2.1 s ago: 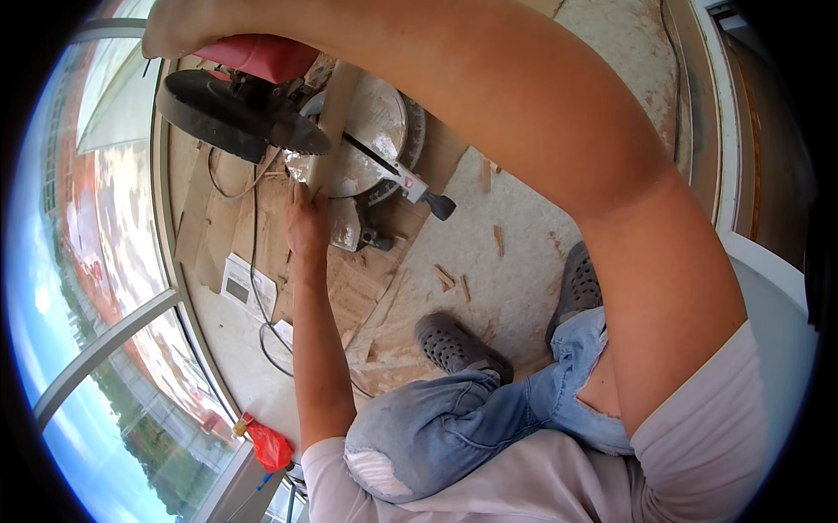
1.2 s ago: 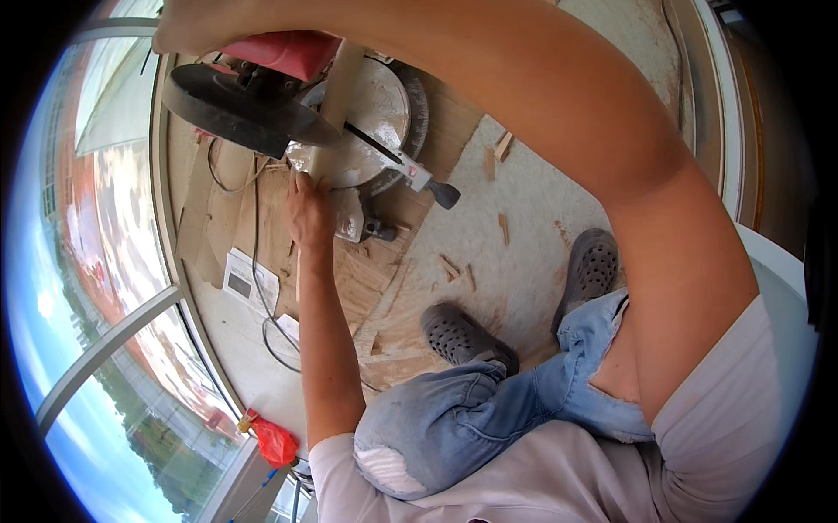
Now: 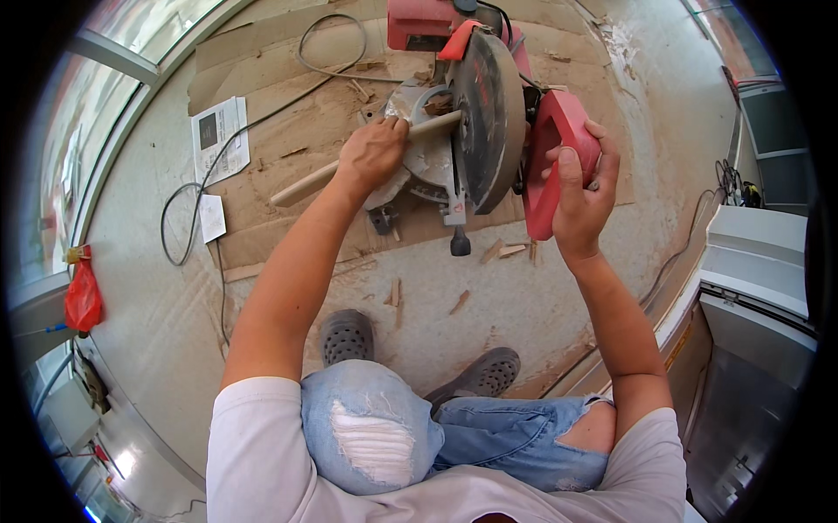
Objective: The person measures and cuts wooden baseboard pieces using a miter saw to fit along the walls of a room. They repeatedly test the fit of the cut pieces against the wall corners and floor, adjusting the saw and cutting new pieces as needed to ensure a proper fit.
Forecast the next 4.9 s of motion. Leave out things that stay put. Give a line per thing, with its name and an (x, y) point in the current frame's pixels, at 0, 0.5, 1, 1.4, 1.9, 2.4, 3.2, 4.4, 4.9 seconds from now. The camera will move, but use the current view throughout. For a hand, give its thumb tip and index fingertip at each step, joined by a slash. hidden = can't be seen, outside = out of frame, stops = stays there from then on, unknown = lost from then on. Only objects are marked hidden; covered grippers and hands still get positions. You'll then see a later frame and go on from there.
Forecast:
red miter saw: (474, 120) (476, 103) (467, 86) (451, 91) (451, 91) (451, 97) (438, 83) (435, 70) (446, 73)
short wooden baseboard piece: hidden hidden (487, 108) (490, 110) (535, 212) (527, 254) stops
right hand: (568, 151)/(584, 126) (587, 37)/(585, 28) outside (519, 108)/(513, 90) (555, 215)/(554, 204) (462, 247)/(459, 239) (515, 234)/(504, 222) outside outside

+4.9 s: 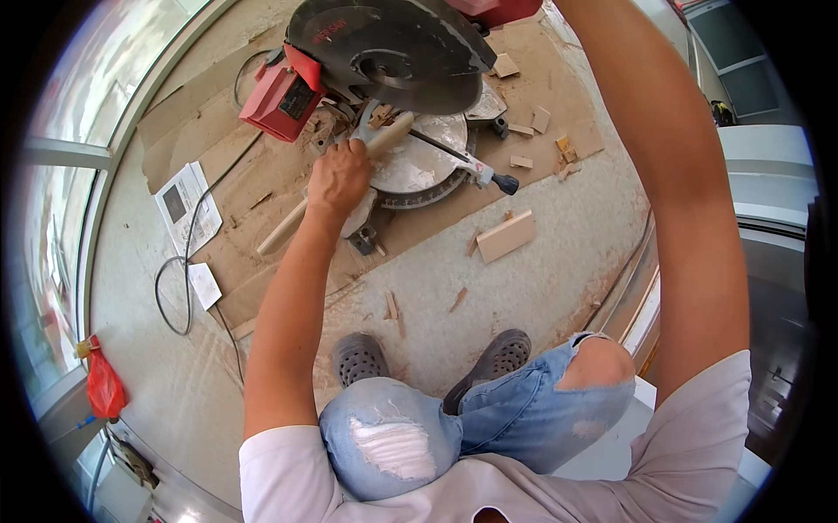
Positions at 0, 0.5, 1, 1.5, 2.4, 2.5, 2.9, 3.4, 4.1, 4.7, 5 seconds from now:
red miter saw: (380, 85) (385, 94) (410, 101) (416, 108) (376, 100) stops
longer wooden baseboard piece: (334, 178) (333, 181) (335, 177) (328, 179) (327, 174) (335, 170) (287, 220) hidden hidden hidden hidden
short wooden baseboard piece: (505, 237) (505, 237) (505, 237) (505, 237) (505, 237) (505, 237) (514, 255) hidden hidden hidden hidden
left hand: (367, 161)/(354, 154) (373, 161)/(353, 153) (371, 159)/(354, 155) (366, 163)/(350, 157) (357, 158)/(341, 152) (361, 157)/(345, 150) (295, 221)/(288, 213) unknown
right hand: outside outside outside (529, 57)/(526, 46) (523, 110)/(521, 98) (514, 210)/(511, 195) (523, 261)/(529, 248) unknown

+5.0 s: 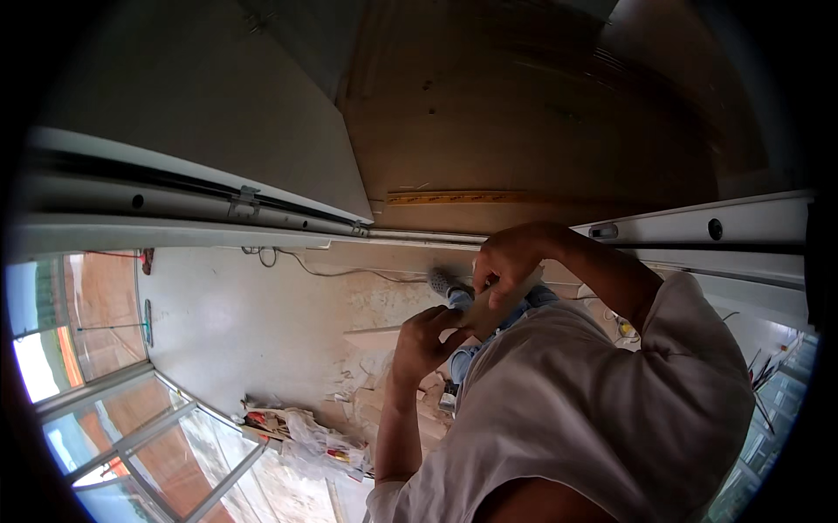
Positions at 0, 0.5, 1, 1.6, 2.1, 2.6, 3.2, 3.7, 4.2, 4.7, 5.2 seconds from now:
longer wooden baseboard piece: (403, 337) (392, 154) (472, 14) (602, 5) (672, 62) (718, 99) (743, 147) (727, 205) (697, 231) stops
short wooden baseboard piece: (498, 305) (475, 154) (522, 41) (617, 30) (668, 71) (725, 112) (754, 160) (713, 220) (682, 250) stops
left hand: (468, 331)/(461, 318) (434, 168)/(432, 166) (492, 39)/(494, 40) (601, 24)/(606, 25) (662, 68)/(664, 70) (718, 111)/(717, 114) (739, 151)/(739, 153) (715, 210)/(715, 211) (684, 241)/(685, 243) (683, 243)/(685, 245) (687, 225)/(688, 232)
right hand: (497, 308)/(485, 294) (464, 152)/(467, 154) (518, 39)/(519, 47) (616, 28)/(617, 39) (669, 72)/(666, 80) (724, 114)/(725, 119) (753, 171)/(753, 172) (712, 211)/(708, 212) (681, 236)/(680, 250) (681, 242)/(681, 254) (681, 243)/(682, 255)

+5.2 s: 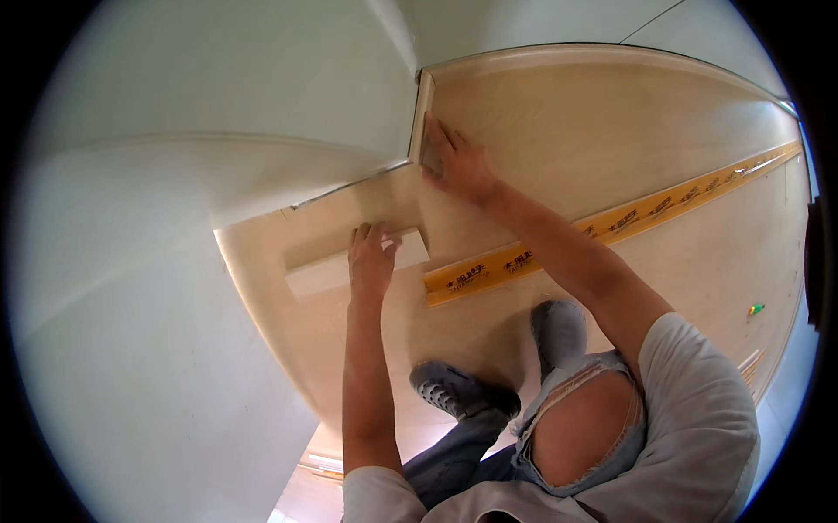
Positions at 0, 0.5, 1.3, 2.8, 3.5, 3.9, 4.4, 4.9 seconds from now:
longer wooden baseboard piece: (356, 265) (345, 257) (336, 193) stops
left hand: (395, 249)/(386, 225) (362, 250)/(359, 233) (331, 199)/(280, 216) (312, 201)/(263, 221) (377, 172)/(315, 205) stops

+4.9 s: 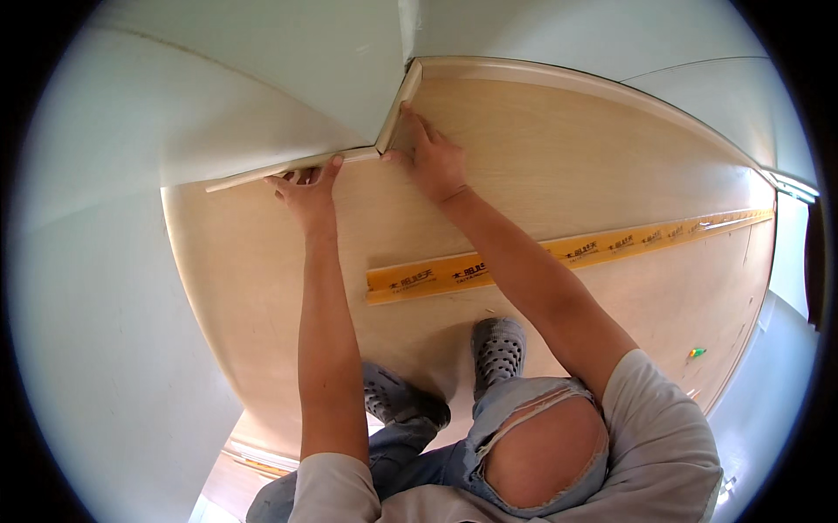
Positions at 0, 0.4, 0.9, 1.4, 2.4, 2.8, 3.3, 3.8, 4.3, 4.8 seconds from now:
longer wooden baseboard piece: (295, 167) (295, 165) (294, 165) (299, 163) (307, 171) (268, 296) outside hidden hidden hidden
short wooden baseboard piece: (401, 109) (400, 108) (404, 106) (409, 106) (411, 113) (560, 299) outside outside outside (718, 470)
left hand: (339, 156)/(270, 173) (339, 156)/(273, 165) (345, 156)/(272, 177) (348, 155)/(280, 178) (317, 181)/(315, 159) (271, 288)/(266, 277) outside/(263, 507) unknown
right hand: (386, 155)/(408, 102) (385, 156)/(408, 103) (391, 154)/(412, 102) (395, 153)/(415, 104) (403, 163)/(397, 135) (550, 320)/(554, 300) outside outside outside (717, 478)/(712, 478)

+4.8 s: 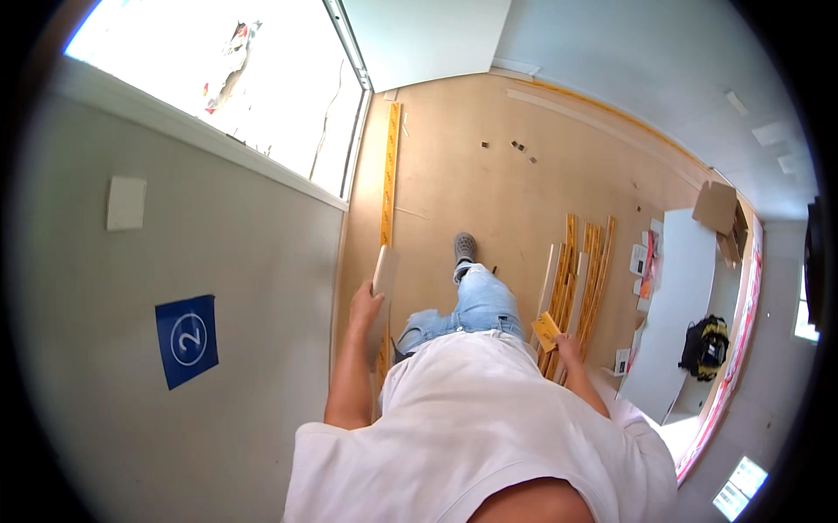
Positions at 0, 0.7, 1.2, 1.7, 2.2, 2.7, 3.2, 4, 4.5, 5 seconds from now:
longer wooden baseboard piece: (380, 294) (364, 256) (369, 237) (387, 171) (493, 201) (338, 165) (262, 124) (295, 33) (324, 28) (368, 123)
short wooden baseboard piece: (547, 332) (508, 136) (469, 77) (434, 34) (399, 60) (370, 27) (389, 45) (301, 26) (312, 19) hidden
left hand: (383, 294)/(375, 284) (372, 255)/(367, 258) (367, 228)/(364, 234) (395, 166)/(392, 179) (483, 194)/(484, 205) (340, 160)/(339, 171) (262, 119)/(260, 128) (290, 29)/(289, 35) (334, 23)/(324, 29) (375, 116)/(364, 126)
right hand: (556, 335)/(555, 337) (527, 139)/(530, 144) (552, 171)/(559, 175) (444, 34)/(443, 39) (406, 49)/(408, 60) (379, 28)/(387, 32) (389, 50)/(404, 48) (313, 26)/(309, 21) (522, 102)/(526, 107) (548, 150)/(546, 156)

